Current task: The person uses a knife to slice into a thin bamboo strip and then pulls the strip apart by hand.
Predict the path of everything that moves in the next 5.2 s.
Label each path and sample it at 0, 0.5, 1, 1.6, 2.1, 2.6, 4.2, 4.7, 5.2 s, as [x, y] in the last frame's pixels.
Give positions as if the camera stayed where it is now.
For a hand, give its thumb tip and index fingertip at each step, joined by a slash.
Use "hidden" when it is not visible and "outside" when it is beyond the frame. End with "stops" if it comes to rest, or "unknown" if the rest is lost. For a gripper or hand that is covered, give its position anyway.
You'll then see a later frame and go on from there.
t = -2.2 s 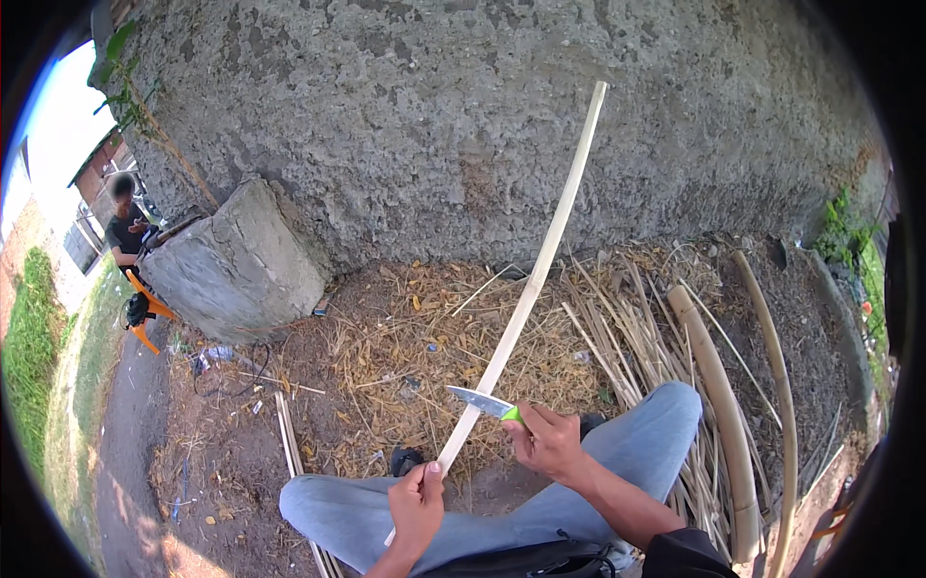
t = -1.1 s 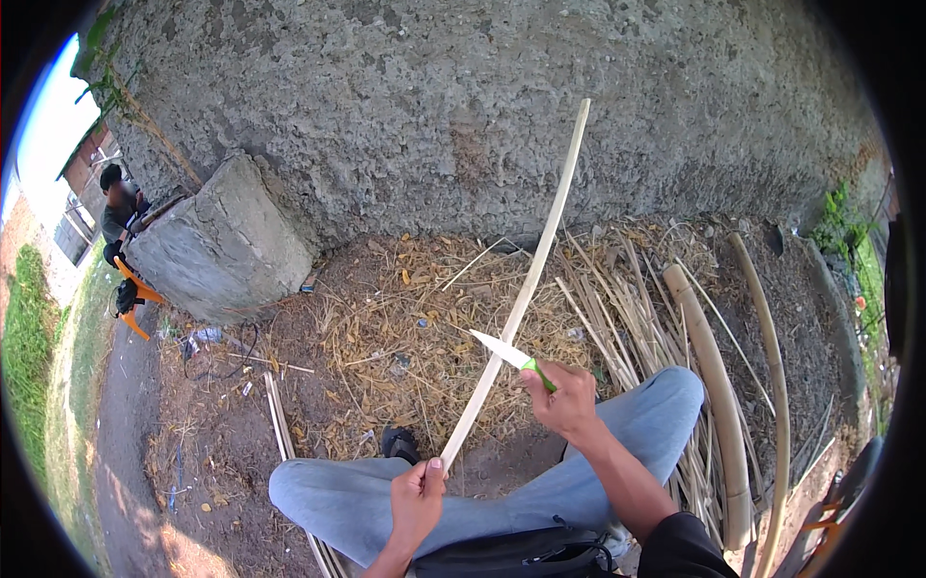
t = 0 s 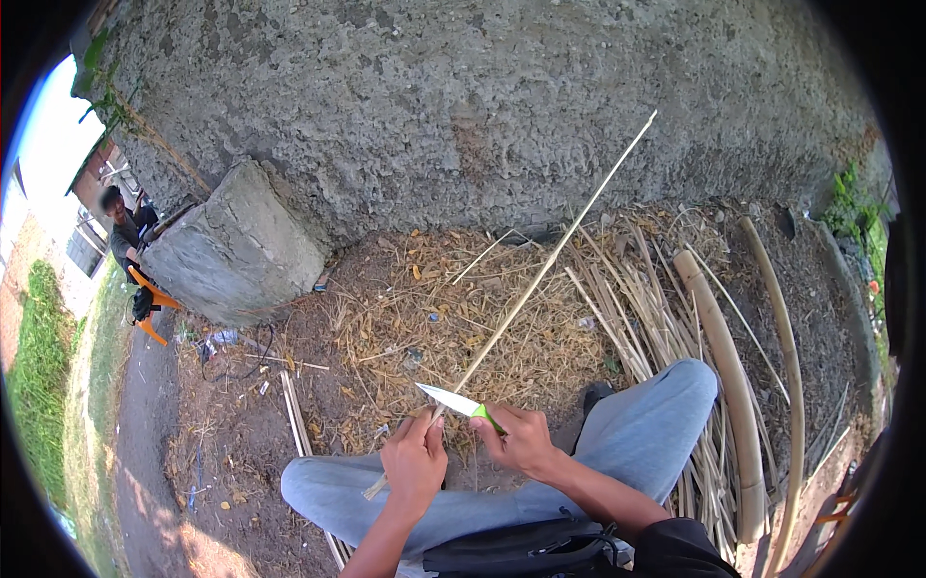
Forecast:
green-handled knife: [473, 409] [479, 415] [563, 323] [532, 357] [567, 314] [503, 371] [483, 364] [516, 345] [583, 289]
long thin bamboo strip: [512, 315] [523, 295] [547, 322] [520, 305] [518, 329] [481, 338] [447, 390] [474, 395] [500, 399]
left hand: [439, 423]/[435, 416] [464, 426]/[459, 422] [455, 449]/[463, 454] [436, 462]/[449, 467] [430, 487]/[437, 494] [385, 509]/[394, 529] [358, 567]/outside unknown
right hand: [476, 422]/[483, 408] [483, 426]/[488, 410] [554, 347]/[562, 346] [536, 371]/[543, 365] [561, 329]/[567, 338] [506, 381]/[519, 373] [497, 374]/[509, 370] [514, 363]/[524, 359] [582, 306]/[589, 315]

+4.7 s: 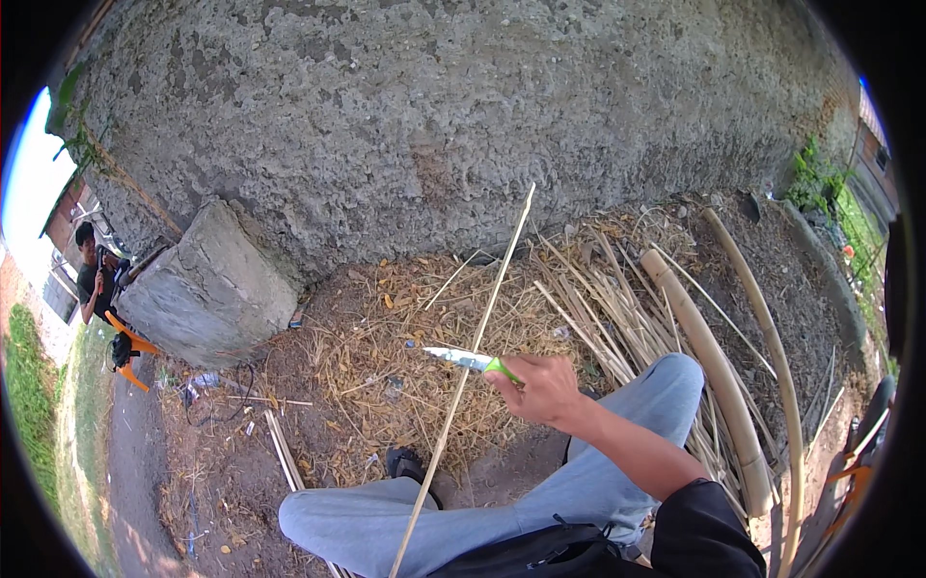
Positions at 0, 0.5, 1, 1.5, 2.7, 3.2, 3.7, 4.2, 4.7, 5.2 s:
green-handled knife: [483, 363] [541, 299] [536, 292] [521, 297] [543, 275] [461, 417] [578, 288] [537, 327] [552, 317] [554, 327]
long thin bamboo strip: [451, 417] [478, 417] [464, 416] [473, 421] [457, 414] [470, 422] [487, 432] [478, 418] [479, 401] [479, 409]
right hand: [483, 380]/[493, 375] [543, 315]/[552, 323] [539, 309]/[549, 316] [518, 320]/[527, 322] [545, 286]/[548, 297] [476, 419]/[481, 410] [549, 297]/[551, 300] [504, 342]/[499, 345] [518, 325]/[509, 330] [522, 336]/[510, 338]

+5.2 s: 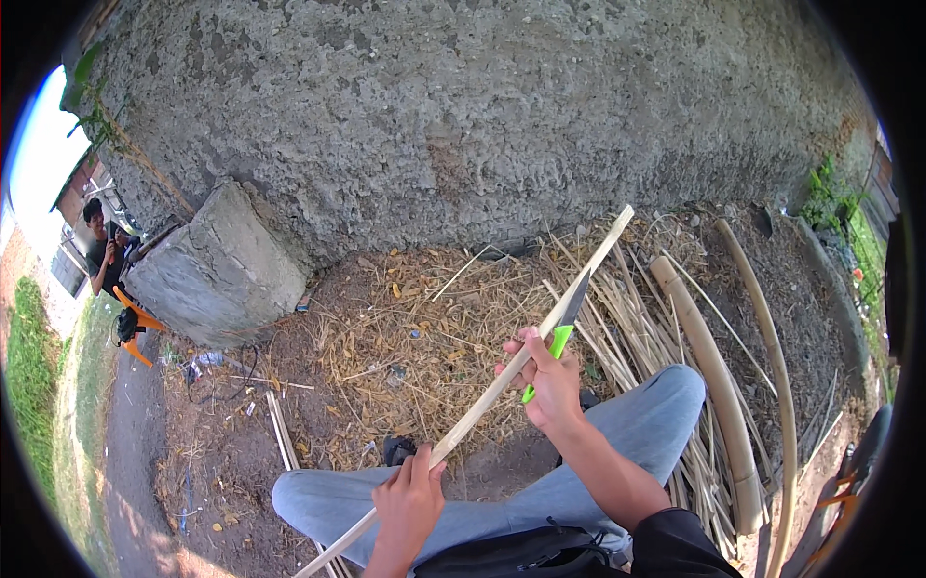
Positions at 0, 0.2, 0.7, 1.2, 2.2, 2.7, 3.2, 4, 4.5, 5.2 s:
green-handled knife: [566, 327] [551, 376] [464, 458] [500, 391] [540, 324] [500, 346] [566, 312] [596, 317] [550, 323] [496, 429]
long thin bamboo strip: [485, 400] [498, 388] [476, 398] [465, 410] [461, 452] [458, 432] [456, 475] [477, 474] [445, 459] [300, 438]
left hand: [443, 465]/[425, 445] [456, 471]/[453, 456] [437, 469]/[460, 475] [432, 480]/[456, 489] [415, 518]/[429, 525] [413, 507]/[427, 515] [408, 537]/[409, 556] [394, 546]/[401, 563] [386, 538]/[391, 556] [305, 476]/[228, 474]
right hand: [533, 332]/[522, 333] [533, 378]/[527, 365] [479, 458]/[488, 441] [497, 415]/[512, 411] [527, 347]/[536, 356] [495, 367]/[508, 372] [557, 325]/[571, 336] [585, 312]/[585, 328] [547, 338]/[556, 357] [478, 449]/[502, 434]

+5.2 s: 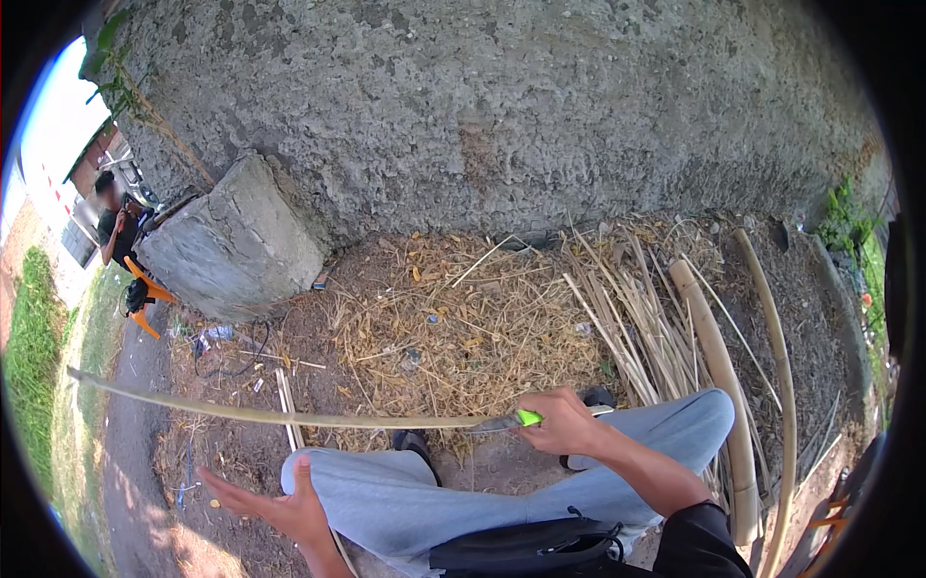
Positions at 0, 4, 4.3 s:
long thin bamboo strip: [311, 419] [185, 513] [458, 341]
left hand: [314, 460]/[234, 454] outside [392, 519]/[382, 515]

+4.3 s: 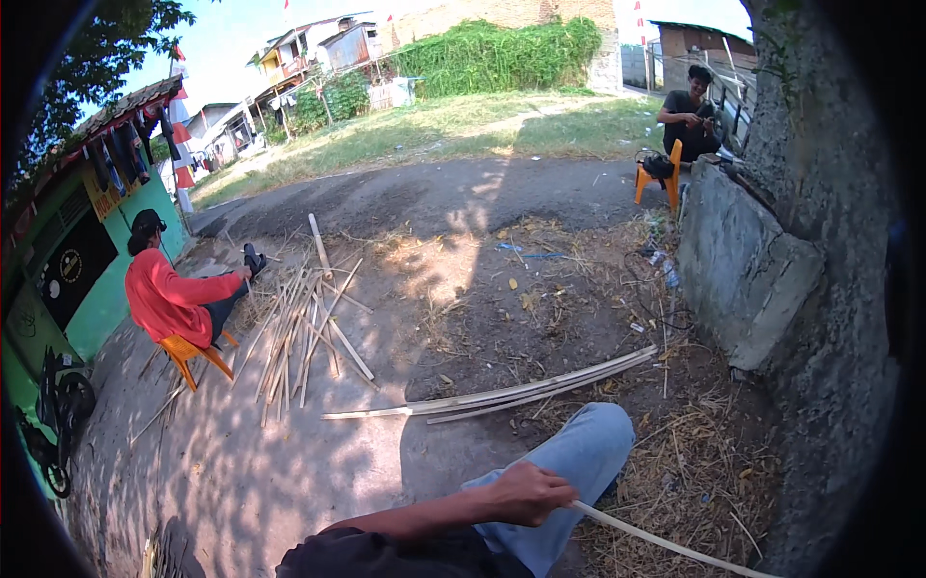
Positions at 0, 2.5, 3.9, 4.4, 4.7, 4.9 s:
long thin bamboo strip: [709, 559] [720, 524] outside outside outside outside
left hand: [562, 501]/[567, 494] [604, 501]/[603, 495] outside outside outside outside
right hand: outside [716, 571]/[728, 568] unknown

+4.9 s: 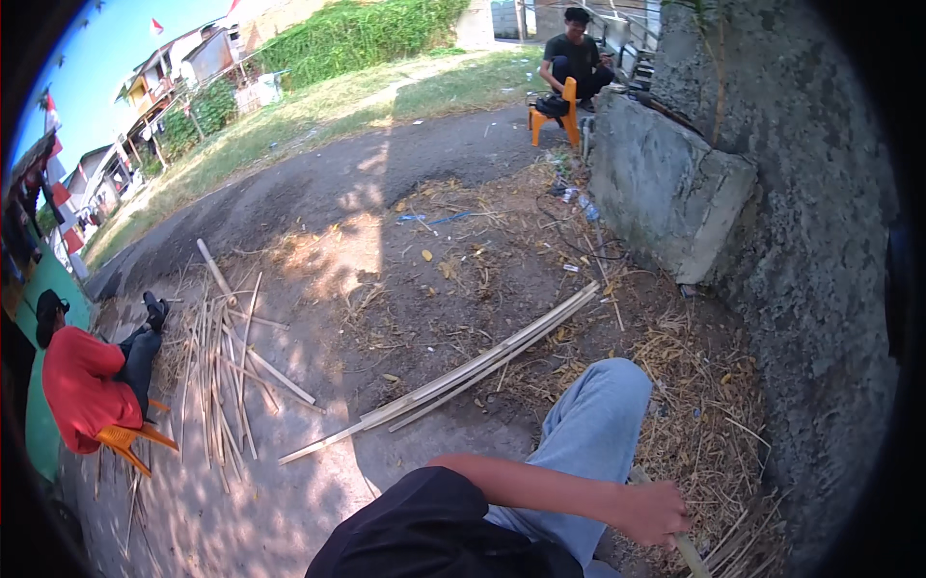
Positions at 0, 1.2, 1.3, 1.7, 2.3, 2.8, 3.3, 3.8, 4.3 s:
green-handled knife: hidden outside outside outside outside outside outside [675, 553] [666, 531]
long thin bamboo strip: [696, 564] outside outside outside outside outside [719, 535] [694, 530] [669, 513]
left hand: [663, 541]/[669, 527] [701, 556]/[732, 527] [716, 573]/[740, 551] [750, 541]/[742, 548] [776, 469]/[769, 452] [698, 521]/[721, 517] [647, 506]/[636, 512] [629, 508]/[617, 513] [608, 502]/[594, 509]

